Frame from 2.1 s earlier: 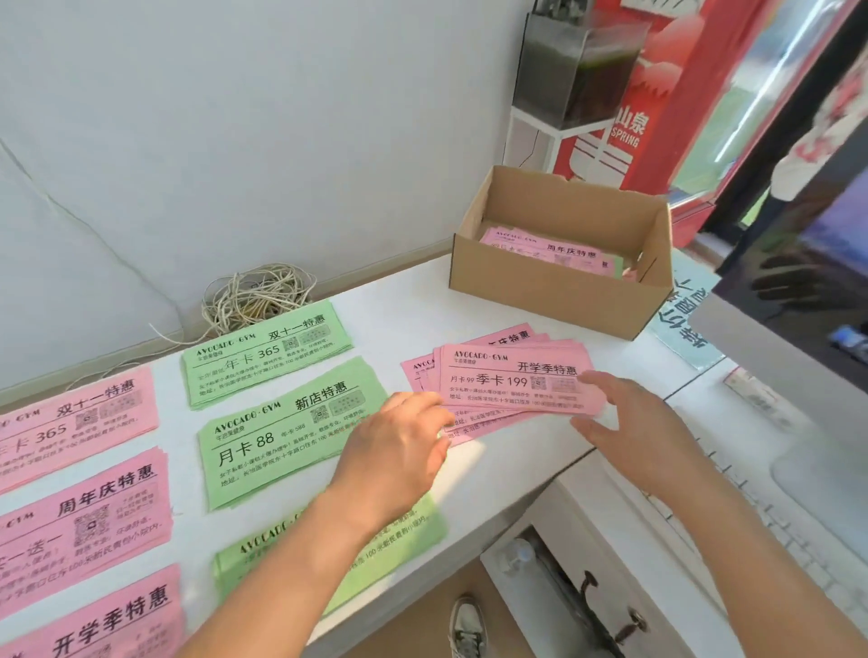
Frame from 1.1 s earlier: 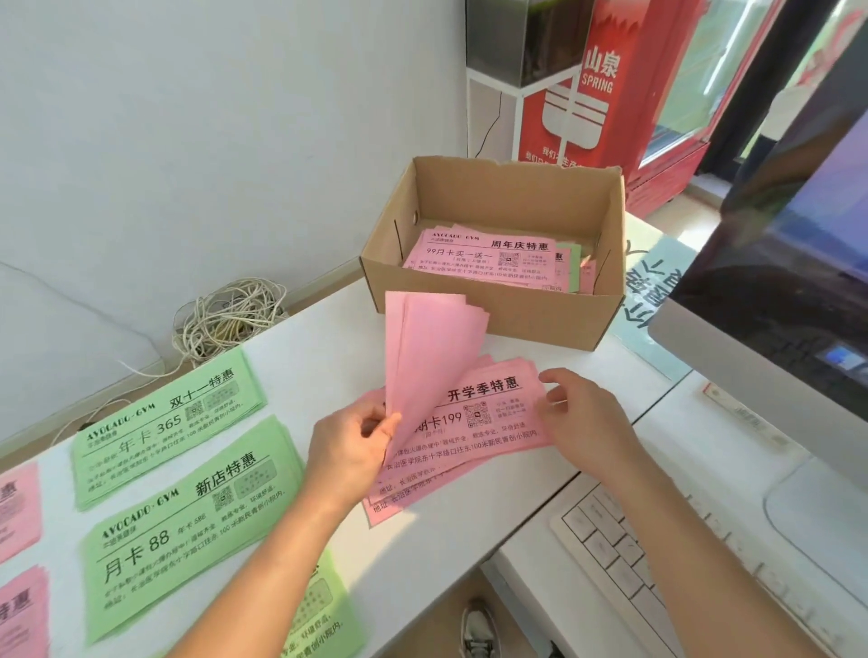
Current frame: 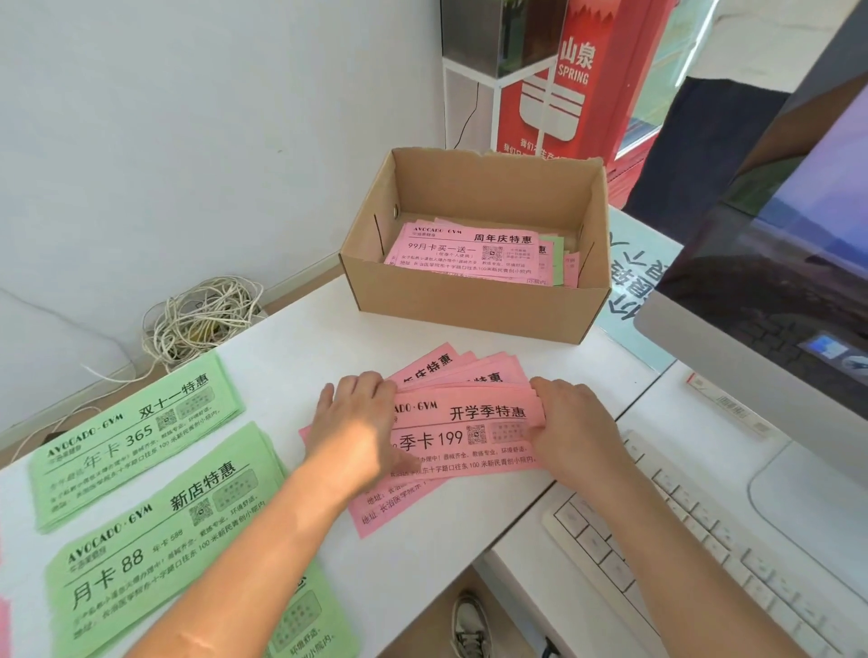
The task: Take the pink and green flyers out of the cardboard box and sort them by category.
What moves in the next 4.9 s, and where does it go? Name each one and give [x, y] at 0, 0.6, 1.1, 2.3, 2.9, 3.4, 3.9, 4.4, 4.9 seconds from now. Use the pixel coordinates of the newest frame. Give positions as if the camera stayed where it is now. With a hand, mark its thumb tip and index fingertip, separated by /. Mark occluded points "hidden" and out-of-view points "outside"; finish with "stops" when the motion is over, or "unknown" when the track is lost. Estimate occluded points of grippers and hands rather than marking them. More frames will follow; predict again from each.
stack of pink 199 flyers: [454, 429] [452, 425] [446, 411] [430, 387] [422, 376] [414, 389] [397, 383] [418, 383] [414, 383]
left hand: [425, 458]/[395, 377] [427, 456]/[408, 367] [427, 424]/[428, 421] [427, 416]/[403, 425] [426, 419]/[430, 399] [443, 459]/[417, 421] [390, 419]/[421, 385] [416, 447]/[421, 412] [436, 442]/[430, 412]
right hand: [542, 419]/[523, 395] [523, 411]/[542, 426] [510, 356]/[542, 415] [511, 374]/[516, 357] [497, 390]/[499, 347] [494, 368]/[500, 361] [514, 379]/[502, 350] [510, 352]/[510, 346] [506, 371]/[504, 363]

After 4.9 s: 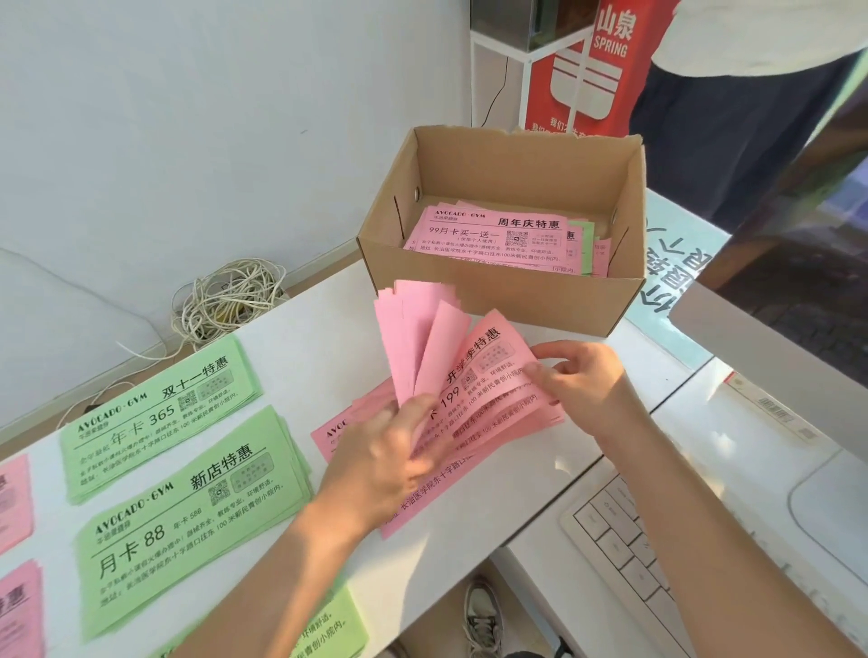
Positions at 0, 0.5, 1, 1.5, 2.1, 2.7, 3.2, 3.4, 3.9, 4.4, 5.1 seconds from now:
stack of pink 199 flyers: [431, 373] [402, 359] [417, 349] [360, 291] [223, 511] outside outside outside outside outside outside
left hand: [452, 435]/[447, 403] [403, 406]/[420, 347] [411, 408]/[420, 342] [346, 365]/[314, 274] [52, 646]/[66, 567] outside outside outside outside outside outside
right hand: [528, 363]/[526, 355] [528, 357]/[534, 345] [531, 363]/[544, 340] [516, 379]/[535, 337] [229, 502]/[155, 435] outside outside outside outside outside outside

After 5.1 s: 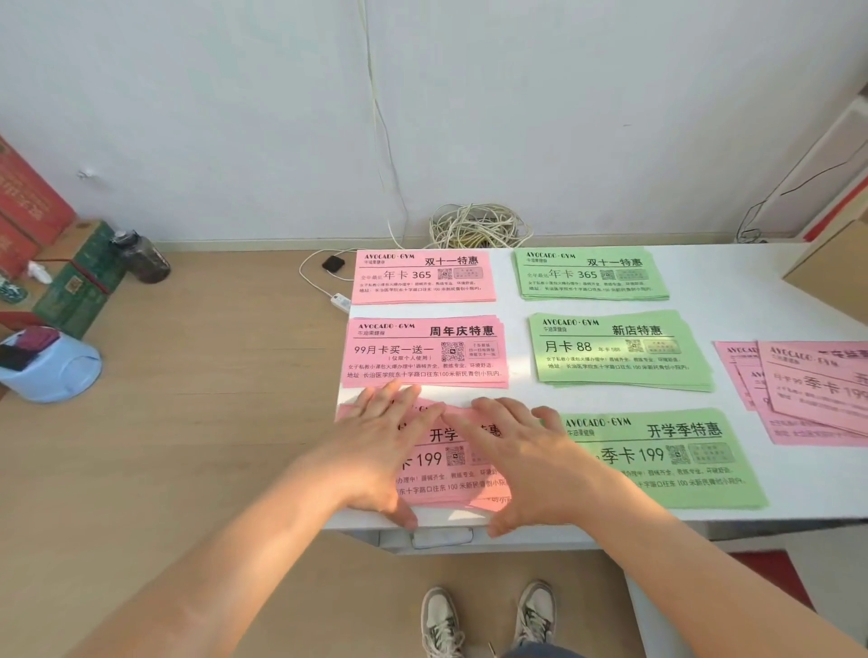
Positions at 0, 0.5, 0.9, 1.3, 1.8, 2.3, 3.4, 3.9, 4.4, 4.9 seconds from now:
few pink 199 flyers: [821, 387] [821, 387] [821, 387] [821, 387] [821, 387] [821, 387] [829, 381] outside outside outside
left hand: [423, 513]/[442, 389] [412, 498]/[431, 385] [393, 461]/[373, 380] [381, 441]/[390, 388] [681, 364]/[691, 353] [825, 417]/[808, 371] [812, 420]/[822, 390] [818, 353]/[847, 299] [819, 351]/[830, 326] outside/[867, 349]
right hand: [485, 529]/[446, 402] [481, 511]/[446, 400] [484, 452]/[481, 385] [528, 419]/[525, 356] [780, 402]/[780, 326] outside outside outside outside outside

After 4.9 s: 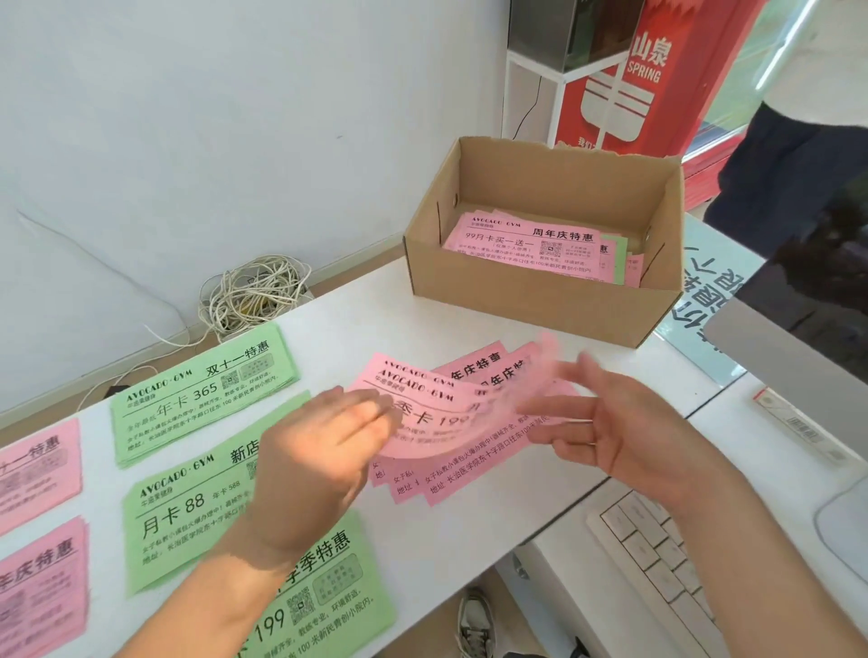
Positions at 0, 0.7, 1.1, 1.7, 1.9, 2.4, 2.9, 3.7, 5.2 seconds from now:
few pink 199 flyers: [454, 404] [178, 524] outside outside outside outside outside outside outside
pink anniversary flyers: [475, 434] [475, 434] [475, 434] [475, 434] [475, 434] [475, 434] [475, 434] [475, 434] [479, 410]
left hand: [377, 411]/[394, 413] outside outside outside outside outside outside [284, 556]/[299, 517] [409, 405]/[399, 397]
right hand: [585, 338]/[525, 373] [275, 512]/[289, 442] outside outside outside outside outside [366, 515]/[362, 441] [481, 436]/[477, 424]

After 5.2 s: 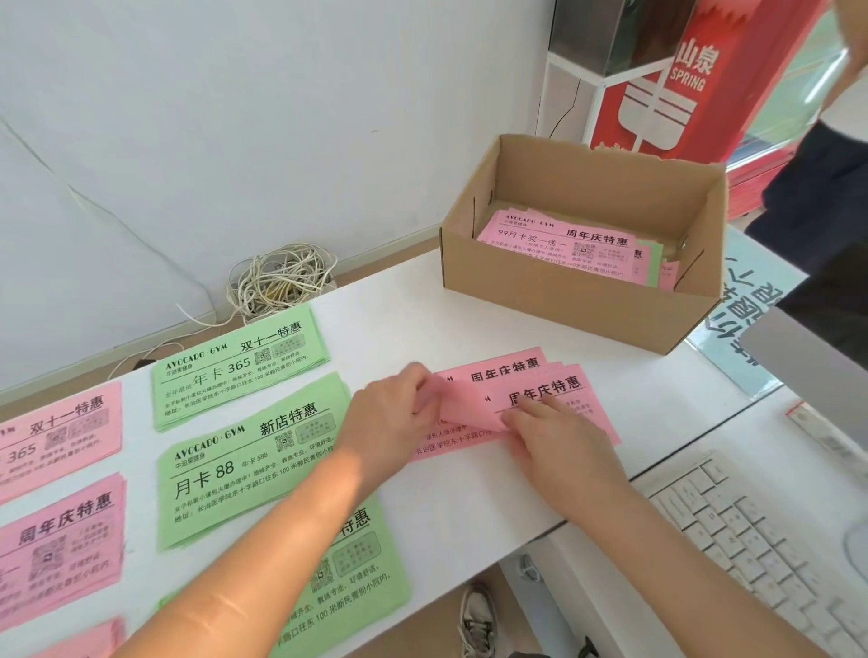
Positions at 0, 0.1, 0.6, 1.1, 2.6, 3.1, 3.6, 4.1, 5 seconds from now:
pink anniversary flyers: [502, 404] [495, 399] [494, 397] [502, 397] [426, 362] [219, 445] [21, 450] [89, 537] [75, 533]
left hand: [436, 391]/[426, 383] [432, 394]/[426, 360] [410, 427]/[437, 396] [428, 373]/[410, 339] [315, 360]/[304, 326] [8, 544]/outside outside outside outside
right hand: [505, 427]/[500, 416] [527, 401]/[525, 413] [520, 396]/[513, 395] [487, 433]/[497, 400] [480, 353]/[474, 292] [194, 415]/[160, 399] outside [38, 534]/[51, 466] outside

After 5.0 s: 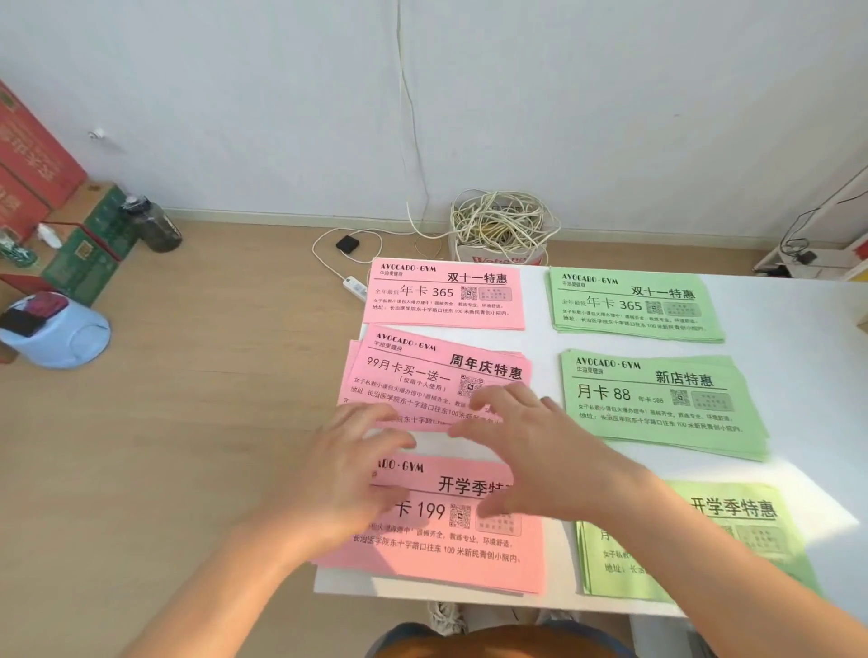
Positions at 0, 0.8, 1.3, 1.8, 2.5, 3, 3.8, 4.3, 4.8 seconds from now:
left hand: [416, 480]/[425, 426] [686, 378]/[698, 388] outside outside outside outside [854, 421]/[862, 416] outside outside
right hand: [471, 503]/[441, 417] [764, 385]/[756, 346] outside outside outside outside outside outside outside

